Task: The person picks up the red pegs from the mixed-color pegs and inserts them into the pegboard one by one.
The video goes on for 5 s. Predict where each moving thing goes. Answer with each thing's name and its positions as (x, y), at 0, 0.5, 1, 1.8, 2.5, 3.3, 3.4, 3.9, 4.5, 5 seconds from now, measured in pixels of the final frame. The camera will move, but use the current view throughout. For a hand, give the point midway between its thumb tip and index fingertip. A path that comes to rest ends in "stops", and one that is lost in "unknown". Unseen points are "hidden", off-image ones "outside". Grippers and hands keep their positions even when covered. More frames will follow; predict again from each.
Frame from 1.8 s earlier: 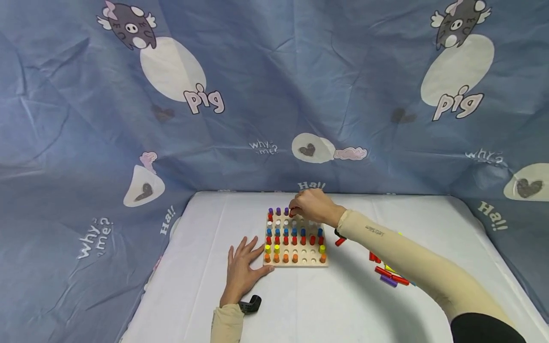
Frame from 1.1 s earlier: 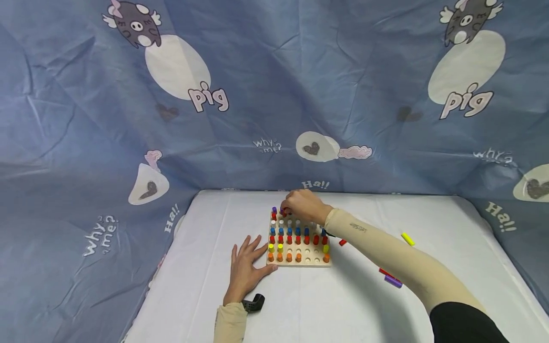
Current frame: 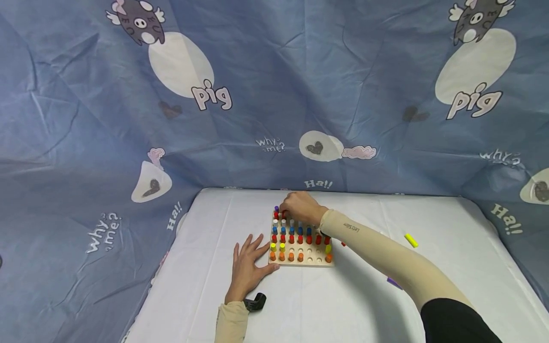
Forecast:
red wooden peg: (343, 244) (343, 244) (343, 244) (343, 244) (343, 244) (346, 235) (346, 230) (339, 216) (326, 204) (312, 206)

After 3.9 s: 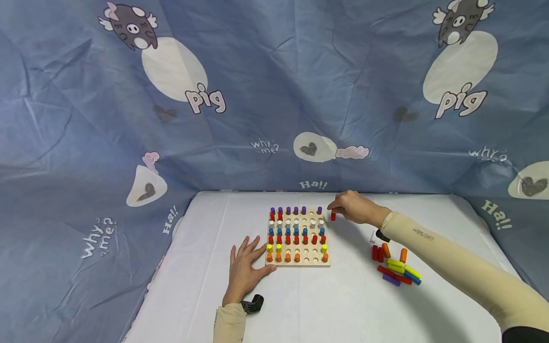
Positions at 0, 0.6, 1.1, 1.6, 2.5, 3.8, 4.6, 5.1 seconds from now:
red wooden peg: (333, 215) (320, 204) (306, 206) (299, 204) (289, 212) (288, 216) stops
right hand: (326, 212) (314, 203) (298, 202) (290, 201) (281, 211) (281, 217) unknown

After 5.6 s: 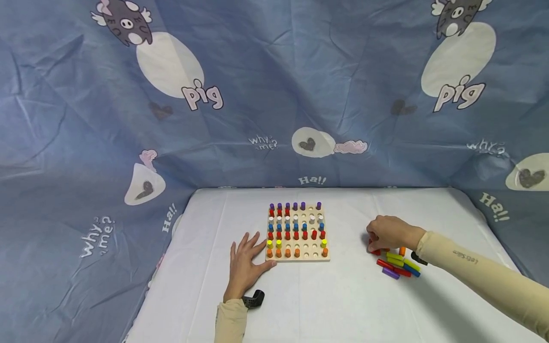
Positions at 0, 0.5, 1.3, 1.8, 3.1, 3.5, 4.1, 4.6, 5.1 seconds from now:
red wooden peg: (374, 248) (367, 243) (359, 241) (350, 225) (296, 207) (297, 210) stops
right hand: (366, 247) (361, 247) (352, 247) (341, 232) (291, 203) (290, 210) (289, 213) stops

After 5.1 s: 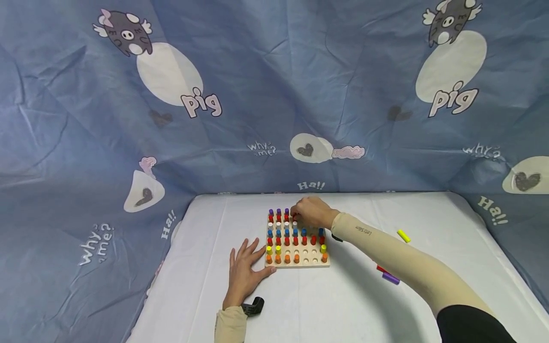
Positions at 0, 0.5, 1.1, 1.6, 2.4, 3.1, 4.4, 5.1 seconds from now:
red wooden peg: (372, 254) (372, 254) (372, 254) (374, 254) (360, 244) (340, 219) (309, 208) (302, 217)
right hand: (287, 219) (300, 214) (354, 233) (363, 250) (357, 249) (333, 225) (303, 207) (295, 216)

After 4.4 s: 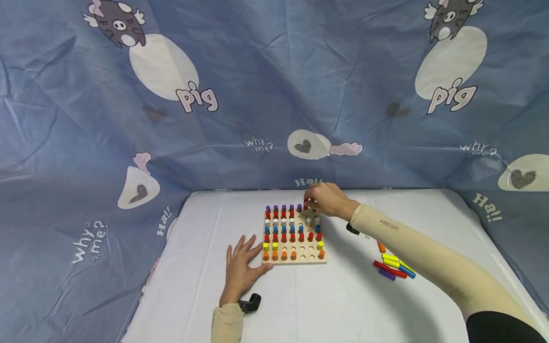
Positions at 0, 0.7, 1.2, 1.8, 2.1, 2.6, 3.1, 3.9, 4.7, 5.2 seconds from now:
red wooden peg: (306, 205) (299, 214) stops
red wooden peg: (382, 266) (382, 266) (382, 266) (382, 266) (382, 266) (382, 266) (382, 266) (381, 266) (376, 263) (356, 236)
right hand: (300, 204) (292, 213) (293, 212) (294, 215) (295, 214) (320, 220) (361, 244) (365, 264) (361, 258) (346, 235)

